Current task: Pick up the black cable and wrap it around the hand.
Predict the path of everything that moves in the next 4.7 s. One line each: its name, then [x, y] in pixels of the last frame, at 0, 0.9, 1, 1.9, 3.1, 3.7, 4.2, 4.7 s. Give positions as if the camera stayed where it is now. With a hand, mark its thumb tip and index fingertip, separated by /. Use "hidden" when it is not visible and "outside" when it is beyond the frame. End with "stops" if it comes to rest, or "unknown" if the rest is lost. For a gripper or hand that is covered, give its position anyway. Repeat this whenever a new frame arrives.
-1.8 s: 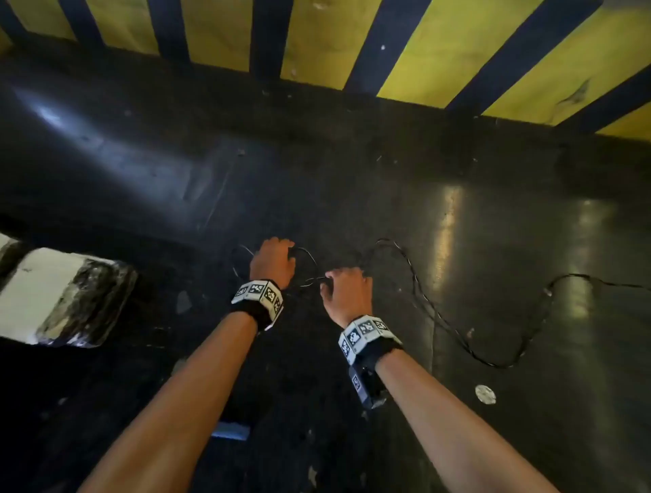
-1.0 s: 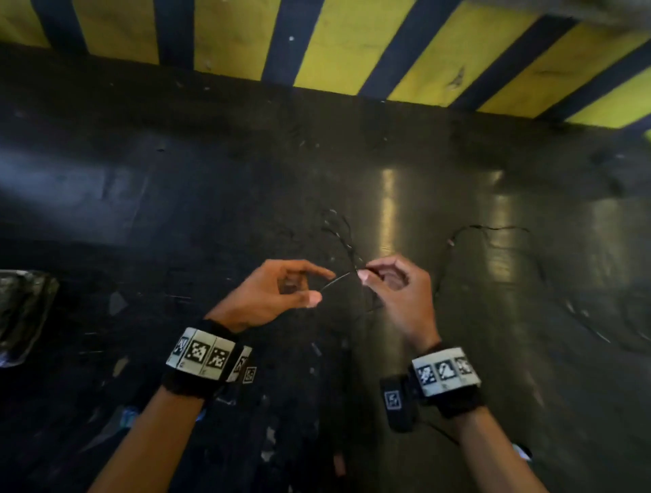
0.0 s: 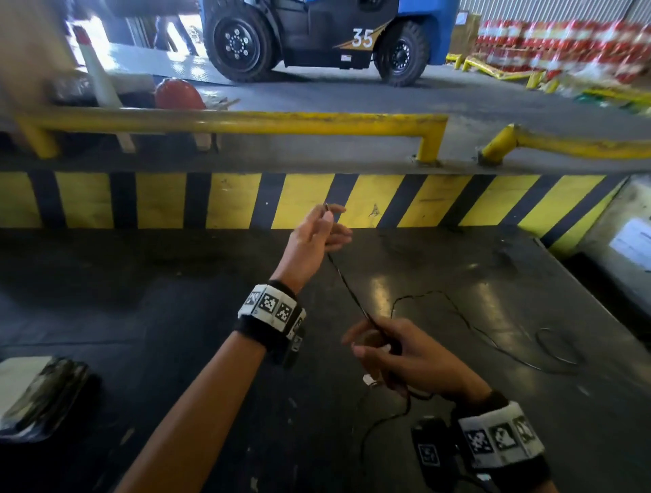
black cable: [368, 317] [343, 289] [342, 289] [349, 311] [327, 223] [347, 259] [289, 222] [327, 271]
left hand: [330, 215]/[343, 214] [322, 237]/[352, 232] [292, 217]/[323, 209] [343, 287]/[370, 281] [315, 195]/[334, 180] [339, 239]/[368, 228] [295, 210]/[309, 197] [321, 252]/[345, 238]
right hand: [354, 347]/[346, 340] [367, 262]/[340, 274] [360, 290]/[335, 302] [356, 229]/[363, 248] [339, 314]/[335, 347] [361, 205]/[361, 225] [314, 313]/[324, 337] [337, 217]/[335, 235]

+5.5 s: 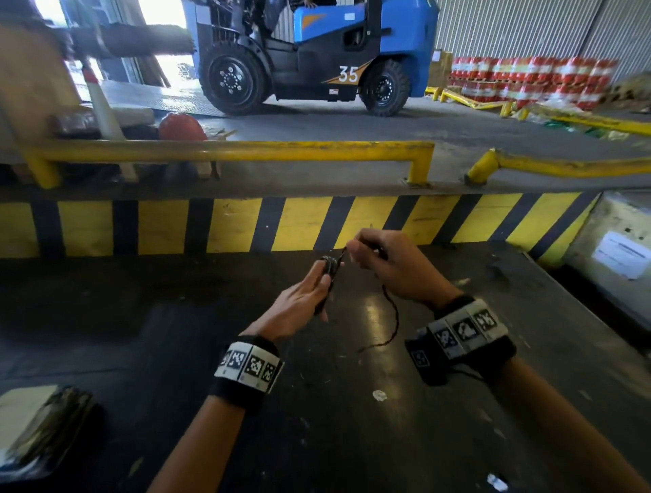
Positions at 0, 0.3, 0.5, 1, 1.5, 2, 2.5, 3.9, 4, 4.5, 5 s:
black cable: [328, 280] [333, 280] [308, 249] [321, 290] [322, 272] [299, 284] [334, 295] [304, 287] [306, 293] [350, 360] [367, 381]
left hand: [329, 274]/[339, 269] [331, 262]/[348, 256] [297, 230]/[317, 214] [323, 280]/[339, 271] [317, 254]/[336, 241] [303, 270]/[318, 264] [327, 278]/[348, 268] [290, 267]/[308, 258] [296, 276]/[311, 266] [348, 337]/[365, 338] [352, 346]/[359, 389]
right hand: [349, 244]/[353, 261] [336, 251]/[336, 262] [320, 299]/[319, 320] [356, 272]/[358, 290] [325, 291]/[322, 309] [347, 290]/[352, 313] [341, 260]/[334, 274] [319, 344]/[319, 360] [326, 355]/[322, 367] [356, 344]/[371, 349] [364, 356]/[358, 343]

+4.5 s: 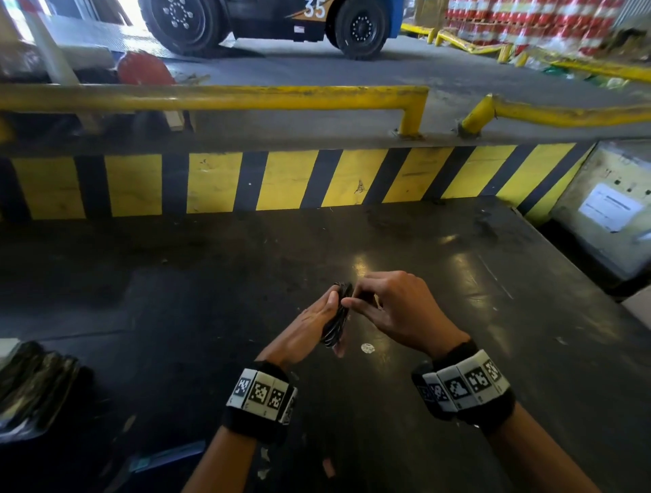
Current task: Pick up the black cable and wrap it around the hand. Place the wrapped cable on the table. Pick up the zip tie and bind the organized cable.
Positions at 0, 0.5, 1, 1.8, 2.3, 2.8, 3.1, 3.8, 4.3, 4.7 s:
black cable: [337, 316] [354, 336] [384, 368] [422, 451] [400, 415] [399, 415] [401, 413] [397, 412] [400, 413] [402, 416]
short black tie strap: [477, 420] [477, 420] [477, 420] [477, 420] [473, 418] [463, 420] [458, 427] [451, 423] [443, 398] [424, 385]
left hand: [335, 294]/[352, 294] [339, 303]/[346, 344] [373, 344]/[380, 364] [416, 430]/[415, 450] [393, 396]/[392, 413] [394, 398]/[392, 414] [395, 397]/[392, 413] [392, 395]/[388, 410] [396, 397]/[396, 410] [401, 400]/[399, 412]
right hand: [343, 300]/[359, 305] [351, 312]/[345, 299] [387, 350]/[378, 340] [493, 439]/[492, 431] [476, 420]/[481, 415] [473, 421]/[464, 426] [462, 435]/[459, 430] [450, 430]/[447, 423] [447, 402]/[439, 395] [424, 386]/[418, 379]

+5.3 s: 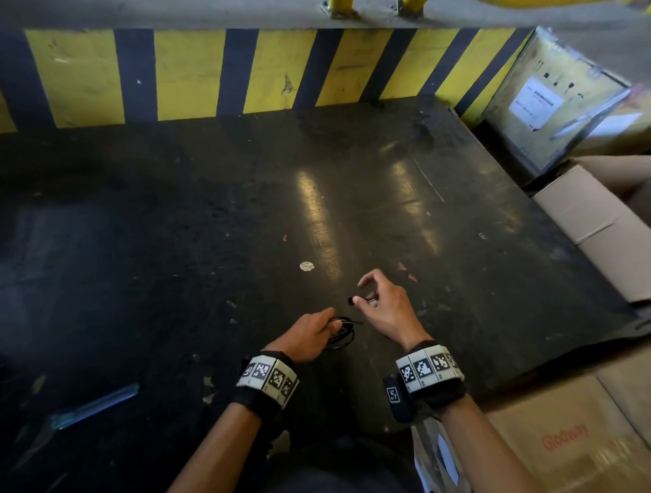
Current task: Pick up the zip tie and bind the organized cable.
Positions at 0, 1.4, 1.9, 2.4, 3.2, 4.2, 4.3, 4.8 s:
black cable: [340, 332] [354, 330] [350, 333] [353, 333] [344, 281] [365, 349] [365, 351] [360, 342]
short black tie strap: [357, 300] [359, 301] [359, 310] [361, 304] [317, 291] [366, 378] [366, 380] [359, 368]
short black tie strap: hidden hidden hidden hidden hidden [451, 366] [452, 365] [442, 349]
left hand: [340, 319]/[339, 328] [350, 313]/[361, 318] [345, 309]/[356, 323] [347, 304]/[353, 323] [309, 275]/[321, 255] [359, 334]/[359, 325] [358, 337]/[358, 328] [355, 326]/[355, 320]
right hand: [355, 297]/[359, 288] [359, 301]/[350, 308] [353, 317]/[356, 306] [356, 292]/[363, 307] [369, 283]/[367, 269] [453, 376]/[466, 370] [453, 369]/[468, 362] [435, 349]/[432, 341]

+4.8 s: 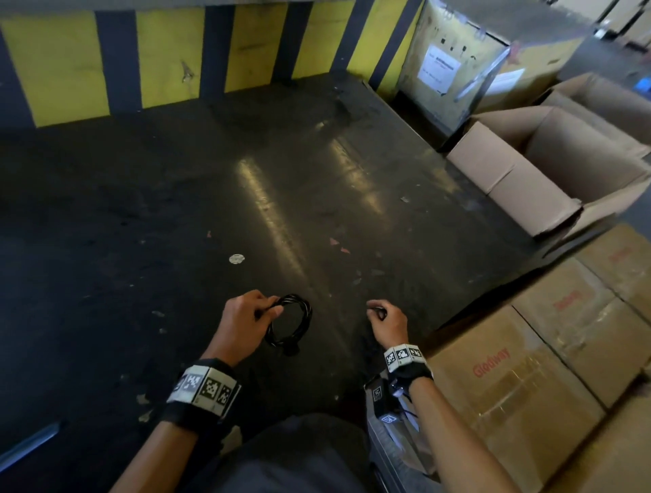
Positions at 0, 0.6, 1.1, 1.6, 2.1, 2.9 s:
black cable: [288, 321] [297, 316] [292, 312] [281, 303] [278, 307] [255, 298]
short black tie strap: [290, 347] [295, 343] [293, 342] [281, 333] [285, 337] hidden
short black tie strap: [378, 311] [308, 264] [298, 265] [294, 262] [283, 270] hidden
left hand: [279, 306]/[280, 301] [288, 300]/[290, 297] [281, 295]/[286, 290] [268, 289]/[274, 277] [266, 288]/[269, 278] [238, 307]/[238, 316]
right hand: [370, 313]/[368, 306] [309, 270]/[309, 263] [297, 271]/[295, 263] [295, 268]/[287, 267] [273, 280]/[282, 272] [275, 281]/[275, 286]

